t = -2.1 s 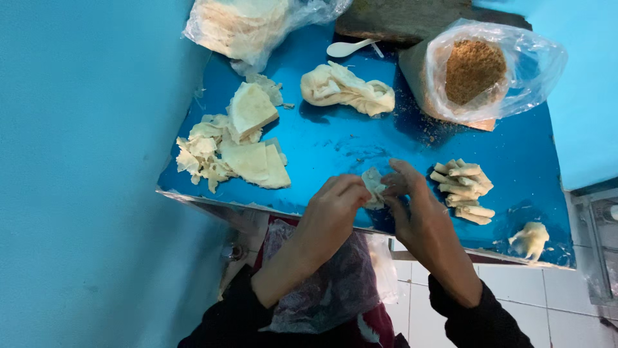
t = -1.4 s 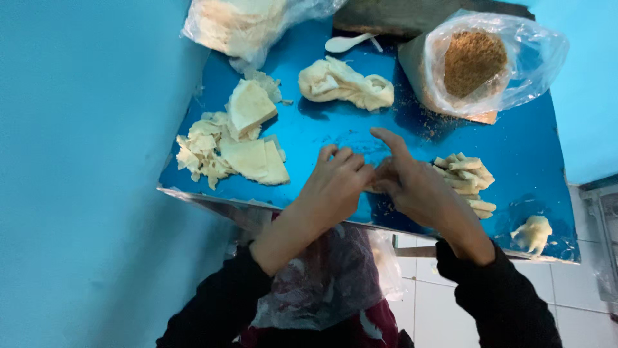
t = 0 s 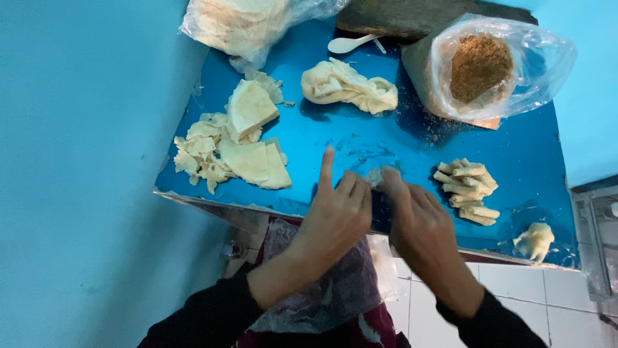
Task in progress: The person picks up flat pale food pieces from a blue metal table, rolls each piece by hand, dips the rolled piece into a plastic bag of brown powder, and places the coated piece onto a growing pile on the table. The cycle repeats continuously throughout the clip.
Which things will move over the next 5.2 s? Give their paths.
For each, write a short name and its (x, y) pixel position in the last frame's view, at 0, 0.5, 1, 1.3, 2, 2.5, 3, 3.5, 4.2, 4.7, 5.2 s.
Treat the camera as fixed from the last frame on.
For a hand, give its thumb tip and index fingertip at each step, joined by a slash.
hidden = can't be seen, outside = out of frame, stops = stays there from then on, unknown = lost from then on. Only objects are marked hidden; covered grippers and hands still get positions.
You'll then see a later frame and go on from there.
thin pale pastry wrapper: (375, 180) (396, 173) (546, 174) hidden hidden hidden hidden hidden hidden hidden hidden
thin pale pastry wrapper: hidden hidden hidden (276, 164) (386, 165) (394, 200) (405, 182) (400, 180) (404, 148) (486, 129) (429, 166)
thin pale pastry wrapper: hidden hidden hidden (281, 152) (375, 162) (380, 192) (391, 181) (386, 183) (384, 154) (310, 146) (278, 147)
left hand: (353, 205)/(353, 190) (329, 162)/(319, 128) (260, 155)/(259, 145) (277, 144)/(266, 128) (388, 167)/(378, 151) (389, 168)/(386, 172) (403, 188)/(394, 176) (384, 182)/(378, 170) (384, 159)/(377, 149) (304, 148)/(301, 139) (394, 186)/(405, 170)
right hand: (400, 206)/(392, 171) (409, 176)/(409, 130) (537, 188)/(581, 130) (286, 202)/(319, 120) (395, 182)/(434, 117) (406, 191)/(416, 139) (410, 180)/(434, 129) (408, 184)/(436, 138) (412, 172)/(441, 110) (503, 131)/(530, 95) (470, 185)/(478, 135)

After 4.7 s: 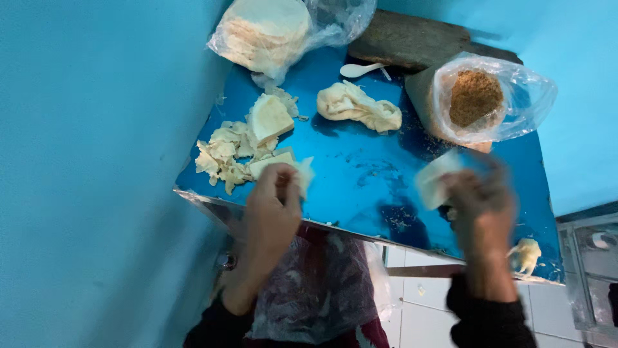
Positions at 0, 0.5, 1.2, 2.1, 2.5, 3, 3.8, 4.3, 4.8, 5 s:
thin pale pastry wrapper: (436, 180) (394, 205) (394, 205) (394, 205) (394, 215) (386, 205) (386, 205) (386, 205) (386, 205) (393, 208)
thin pale pastry wrapper: (302, 177) (276, 175) stops
left hand: (298, 180)/(297, 173) (369, 217)/(378, 204) (372, 238)/(375, 221) (370, 238)/(375, 220) (371, 237)/(375, 219) (375, 234)/(380, 192) (363, 214)/(354, 201) (363, 212)/(358, 205) (366, 212)/(359, 206) (373, 210)/(367, 208)
right hand: (454, 180)/(475, 154) (430, 220)/(435, 182) (546, 313)/(529, 280) (420, 207)/(394, 182) (477, 185)/(452, 170) (462, 98)/(471, 86) (468, 108)/(490, 71) (383, 207)/(394, 192) (402, 216)/(409, 190) (415, 216)/(420, 188)

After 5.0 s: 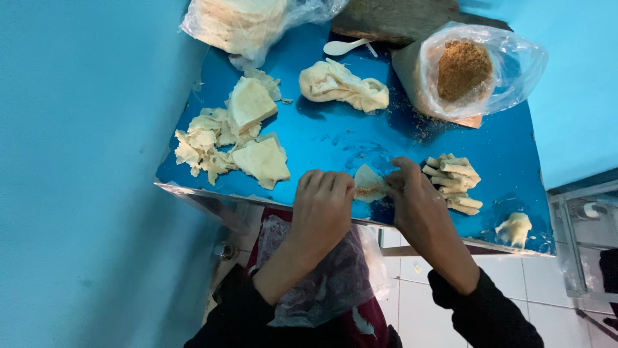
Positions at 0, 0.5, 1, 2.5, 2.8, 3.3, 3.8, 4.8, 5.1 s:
thin pale pastry wrapper: (368, 184) (366, 180) (366, 176) (369, 170) (365, 161) hidden hidden hidden hidden
thin pale pastry wrapper: (262, 159) (262, 159) (262, 159) (262, 159) (262, 159) (270, 160) (285, 150) (354, 212) (431, 102)
left hand: (353, 188)/(348, 186) (349, 204)/(365, 189) (357, 184)/(360, 179) (351, 187)/(351, 181) (366, 178)/(352, 142) (270, 160)/(265, 154) (281, 144)/(279, 135) (330, 185)/(326, 171) (322, 186)/(324, 174)
right hand: (395, 191)/(397, 164) (386, 194)/(389, 161) (372, 188)/(367, 142) (382, 182)/(379, 163) (379, 192)/(370, 152) (487, 198)/(505, 175) (295, 171)/(314, 132) (366, 211)/(366, 172) (432, 126)/(435, 98)

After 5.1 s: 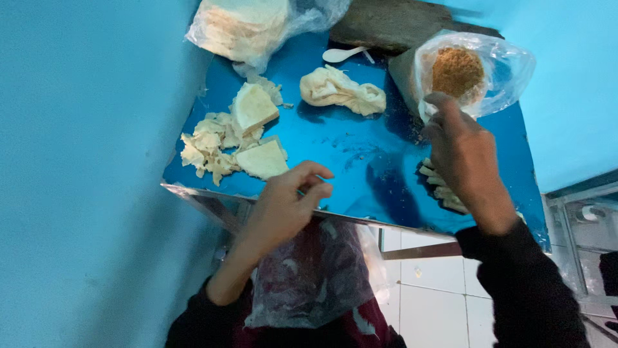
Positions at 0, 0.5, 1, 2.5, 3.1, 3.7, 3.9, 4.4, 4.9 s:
thin pale pastry wrapper: (427, 110) (373, 179) hidden (364, 188) stops
left hand: (325, 189)/(326, 178) (294, 178)/(299, 171) (295, 176)/(300, 170) (356, 226)/(359, 201) (350, 220)/(355, 197) (348, 217)/(356, 200) (350, 218)/(356, 201) (344, 194)/(334, 186) (343, 192)/(335, 189)
right hand: (429, 132)/(431, 107) (388, 175)/(377, 148) (384, 104)/(383, 82) (500, 248)/(477, 221) (395, 188)/(367, 169) (447, 84)/(441, 74) (431, 79)/(436, 67) (455, 60)/(480, 43) (366, 196)/(364, 175)

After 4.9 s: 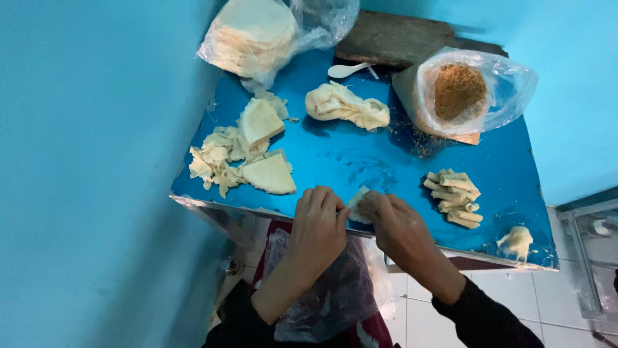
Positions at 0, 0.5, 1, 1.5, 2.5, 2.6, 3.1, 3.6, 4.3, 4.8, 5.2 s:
left hand: (347, 211)/(340, 209) (352, 212)/(345, 211) (355, 224)/(363, 210) (351, 207)/(355, 207) (353, 206)/(355, 199) (349, 202)/(351, 196) (360, 220)/(353, 188) (277, 182)/(269, 161) (247, 164)/(247, 161) (264, 172)/(241, 146) (261, 174)/(260, 170)
right hand: (371, 215)/(369, 195) (389, 217)/(393, 187) (388, 214)/(387, 181) (371, 207)/(362, 160) (380, 207)/(373, 173) (381, 204)/(372, 173) (392, 223)/(376, 185) (445, 190)/(464, 160) (269, 182)/(268, 151) (280, 158)/(284, 137) (277, 161)/(284, 139)

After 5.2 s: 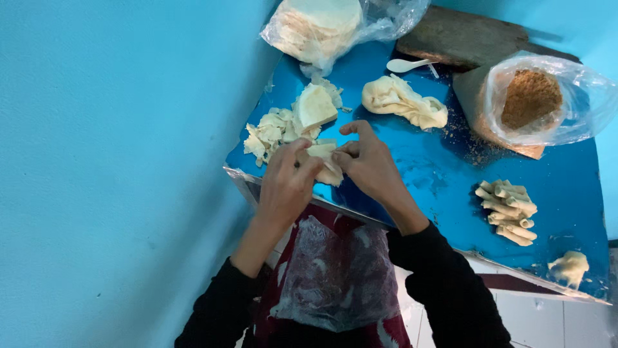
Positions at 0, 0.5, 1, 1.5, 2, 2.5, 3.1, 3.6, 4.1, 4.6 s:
thin pale pastry wrapper: (325, 162) (365, 144) (400, 197) (435, 207) (454, 191) (427, 214) (424, 219) (419, 208) (437, 186) (424, 224)
left hand: (317, 166)/(317, 162) (317, 176)/(317, 171) (354, 200)/(359, 185) (434, 217)/(435, 194) (447, 171)/(449, 144) (372, 178)/(372, 166) (422, 217)/(418, 196) (425, 214)/(425, 199) (416, 191)/(425, 183) (404, 244)/(410, 228)
right hand: (334, 155)/(342, 133) (389, 134)/(395, 116) (426, 216)/(414, 185) (463, 221)/(473, 183) (460, 197)/(480, 154) (453, 189)/(455, 161) (438, 200)/(439, 167) (436, 207)/(438, 174) (464, 193)/(467, 168) (616, 347)/(593, 302)

